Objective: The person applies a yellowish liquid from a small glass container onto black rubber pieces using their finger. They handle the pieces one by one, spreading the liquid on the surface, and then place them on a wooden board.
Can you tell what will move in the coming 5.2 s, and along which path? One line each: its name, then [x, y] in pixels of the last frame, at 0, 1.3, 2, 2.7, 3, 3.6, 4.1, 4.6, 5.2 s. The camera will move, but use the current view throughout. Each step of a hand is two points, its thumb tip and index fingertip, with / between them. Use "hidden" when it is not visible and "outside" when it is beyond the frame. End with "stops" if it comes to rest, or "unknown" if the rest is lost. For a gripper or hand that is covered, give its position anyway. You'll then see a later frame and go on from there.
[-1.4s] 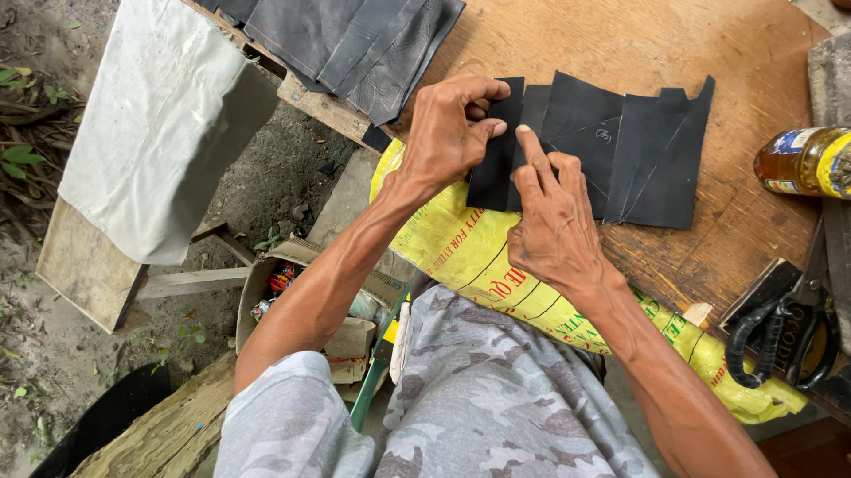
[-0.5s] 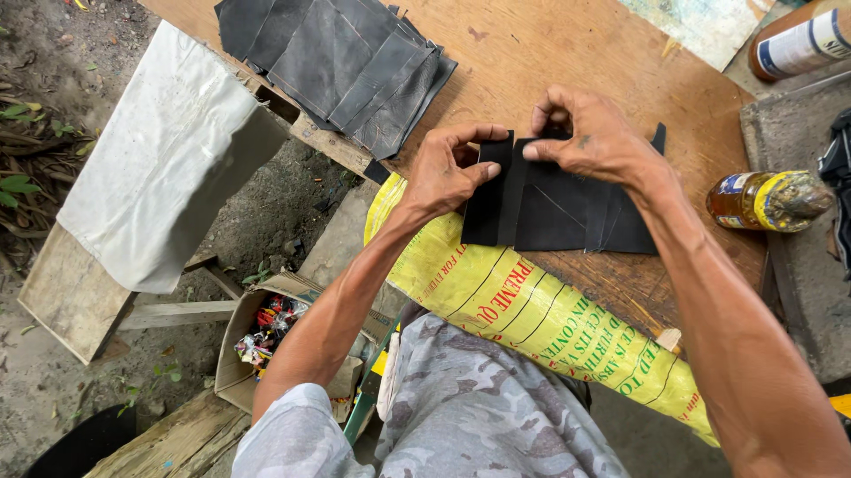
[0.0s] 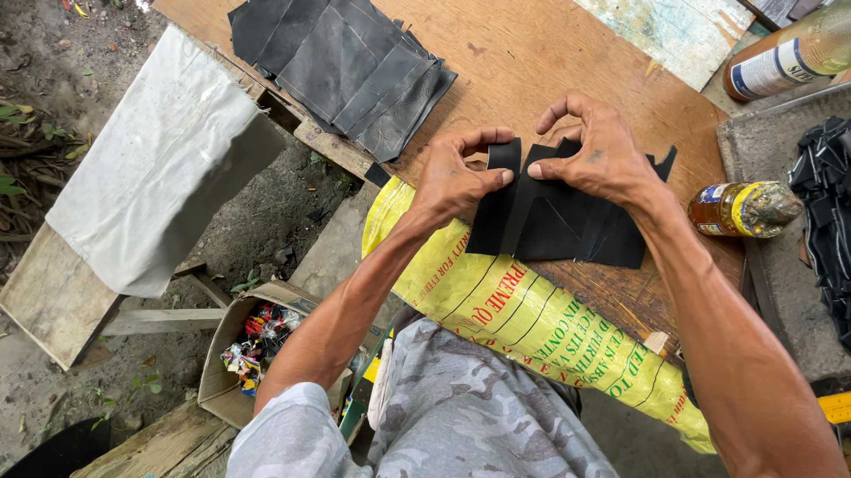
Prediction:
black patchwork rubber sheet: [565, 210] [568, 218] [564, 222] [567, 228] [568, 225] [572, 223] [579, 229] [582, 231] [586, 232]
left hand: [508, 177]/[509, 136] [527, 179]/[525, 141] [526, 181]/[529, 142] [533, 174]/[531, 144] [534, 172]/[530, 136] [532, 172]/[528, 146] [536, 182]/[534, 151] [535, 184]/[533, 159] [538, 189]/[532, 160]
right hand: [534, 174]/[546, 134] [548, 177]/[564, 134] [548, 172]/[570, 129] [553, 171]/[569, 139] [554, 174]/[563, 151] [553, 178]/[566, 149] [554, 189]/[563, 150] [552, 197]/[567, 145] [555, 192]/[577, 145]

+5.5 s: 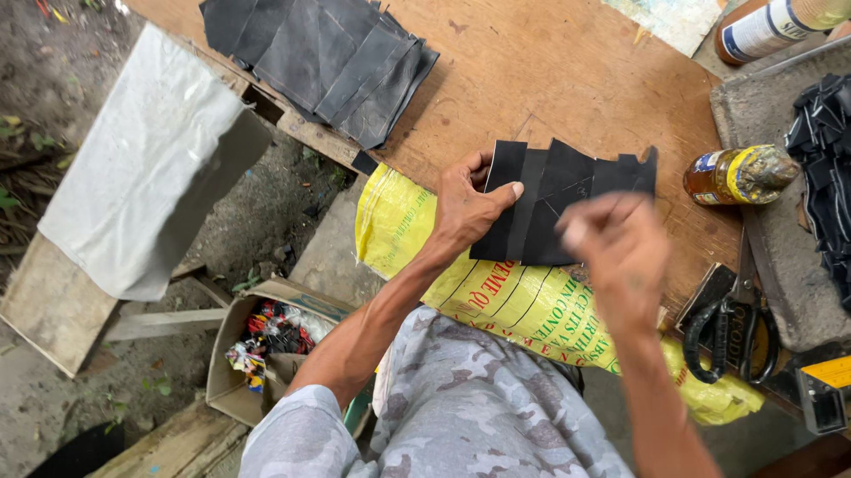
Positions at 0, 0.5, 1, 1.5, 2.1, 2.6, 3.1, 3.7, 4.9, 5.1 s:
black patchwork rubber sheet: [561, 197] [604, 184] [606, 185] [617, 172] [634, 182] [624, 177] [589, 201] [590, 202] [351, 65] [330, 83]
left hand: [521, 183]/[516, 156] [531, 210]/[531, 184] [529, 210]/[527, 193] [537, 208]/[536, 168] [538, 207]/[535, 165] [532, 215]/[534, 182] [509, 185]/[516, 149] [511, 171]/[523, 139] [259, 70]/[236, 37] [223, 20]/outside
right hand: [561, 227]/[578, 208] [569, 209]/[601, 180] [549, 212]/[597, 181] [563, 211]/[605, 171] [554, 210]/[605, 181] [551, 225]/[575, 195] [564, 240]/[565, 224] [526, 199]/[543, 157] [406, 161]/[429, 117] [402, 154]/[429, 135]

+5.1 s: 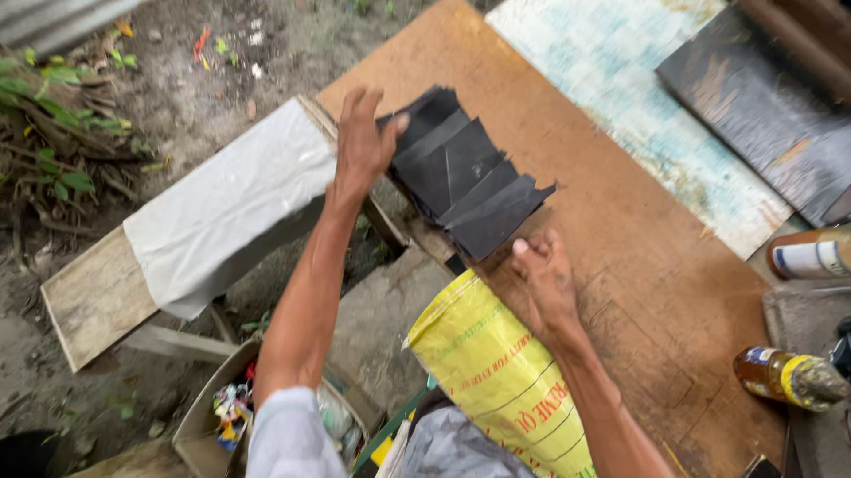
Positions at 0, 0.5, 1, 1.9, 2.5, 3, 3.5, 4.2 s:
black patchwork rubber sheet: [465, 175] [464, 180] [527, 185] [675, 197] hidden hidden hidden hidden
stack of black rubber sheets: [460, 183] [461, 185] [572, 242] [690, 195] outside outside outside hidden
left hand: [404, 116]/[378, 88] [415, 158]/[398, 128] [503, 240]/[506, 199] [664, 205]/[635, 170] unknown
right hand: [516, 247]/[534, 233] [492, 207]/[494, 200] [600, 272]/[616, 256] [719, 250]/[699, 233] [625, 296]/[635, 284] [623, 292]/[630, 282] [703, 289]/[710, 277] [617, 417]/[626, 398]

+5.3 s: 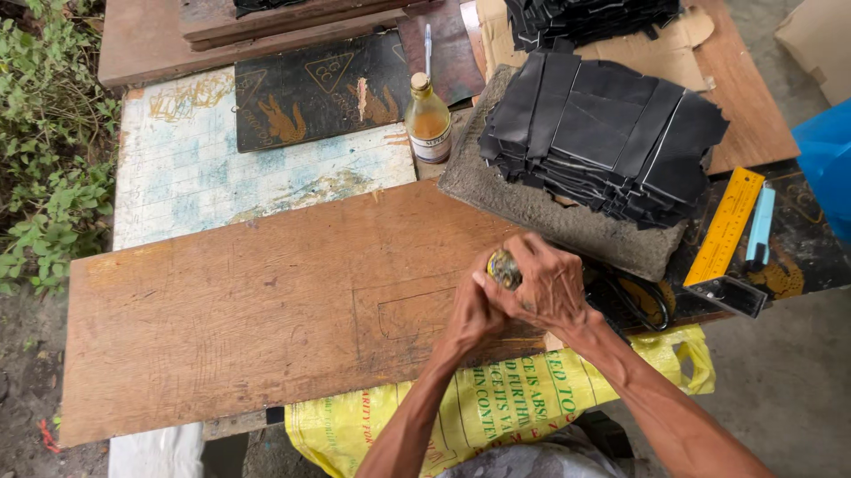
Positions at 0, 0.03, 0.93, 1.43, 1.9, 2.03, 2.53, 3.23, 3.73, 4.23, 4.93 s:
small glass glue jar: [500, 276] [501, 281] [426, 286] [476, 278] [476, 271] stops
glue-crusted yellow jar lid: [505, 268] [505, 273] [513, 281] stops
large black-handled scissors: [617, 284] [617, 284] [617, 284] [617, 284] [617, 284] [617, 284] [617, 284] [617, 284] [588, 290] [607, 328] [583, 244]
left hand: [507, 292]/[501, 253] [507, 299]/[504, 262] [453, 324]/[440, 275] [489, 302]/[466, 245] [418, 185]/[410, 172] [445, 161]/[427, 158] [453, 167]/[442, 172] [455, 154]/[458, 167] [493, 128]/[476, 123] [491, 131]/[484, 127] [513, 127]/[488, 115]
right hand: [482, 280]/[508, 255] [483, 283]/[509, 260] [521, 291]/[521, 257] [489, 307]/[504, 252] [655, 258]/[683, 232] [644, 260]/[678, 233] [652, 264]/[686, 246] [605, 282]/[610, 265] [580, 314]/[597, 275] [611, 369]/[607, 328] [586, 280]/[587, 257]

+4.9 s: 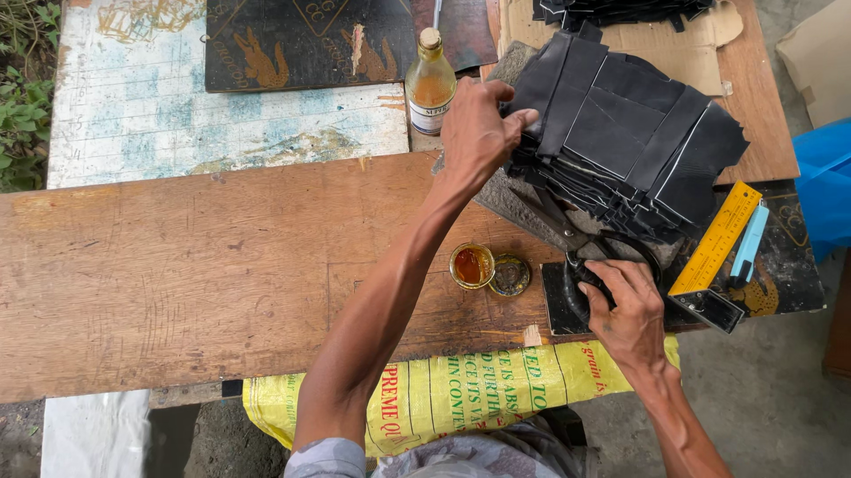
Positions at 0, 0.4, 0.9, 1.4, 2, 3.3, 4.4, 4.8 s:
small glass glue jar: [471, 266] [471, 266] [471, 266] [471, 266] [453, 266] [412, 263] stops
narrow black rubber strip: [539, 82] [544, 84] [536, 50] [388, 276] [412, 316] [410, 311] [399, 310] [411, 315]
left hand: [535, 115]/[508, 98] [540, 129]/[513, 102] [521, 91]/[518, 70] [390, 301]/[389, 261] [416, 324]/[412, 299] [414, 317]/[409, 294] [403, 320]/[387, 280] [411, 347]/[397, 277]
right hand: [586, 285]/[590, 262] [569, 154]/[569, 126] [543, 145]/[552, 100] [484, 246]/[483, 198] [451, 305]/[455, 237] [484, 263]/[463, 254] [496, 255]/[465, 249] [431, 284]/[417, 249]

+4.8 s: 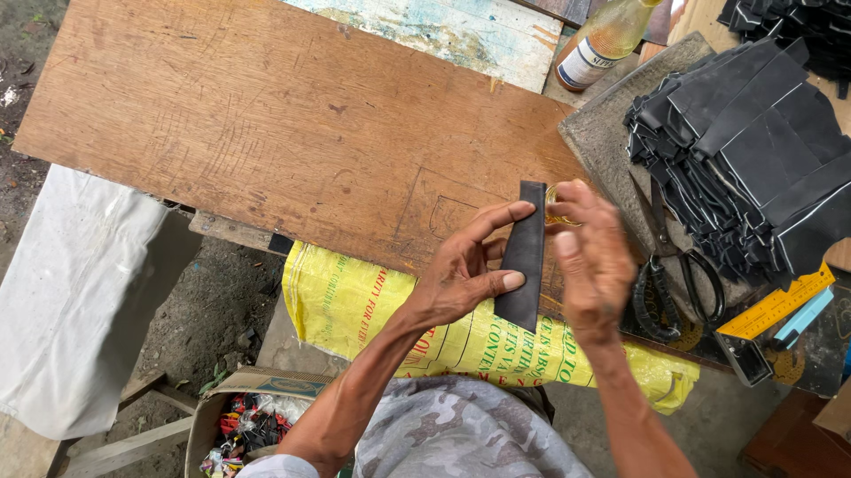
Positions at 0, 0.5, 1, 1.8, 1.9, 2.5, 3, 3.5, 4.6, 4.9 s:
narrow black rubber strip: [524, 255] [526, 251] [525, 245] [521, 226] [515, 215] [510, 188] [496, 177] [496, 171] [489, 176] [500, 173]
left hand: [519, 285]/[527, 211] [525, 284]/[531, 199] [523, 278]/[532, 194] [521, 258]/[523, 170] [514, 248]/[512, 163] [518, 237]/[503, 130] [511, 225]/[482, 118] [510, 220]/[480, 117] [501, 217]/[480, 130] [511, 218]/[491, 126]
right hand: [569, 234]/[574, 192] [557, 251]/[559, 203] [554, 250]/[557, 200] [549, 266]/[546, 209] [545, 274]/[541, 218] [541, 274]/[537, 215] [523, 276]/[527, 235] [524, 283]/[527, 231] [601, 232]/[577, 214] [550, 251]/[547, 223]

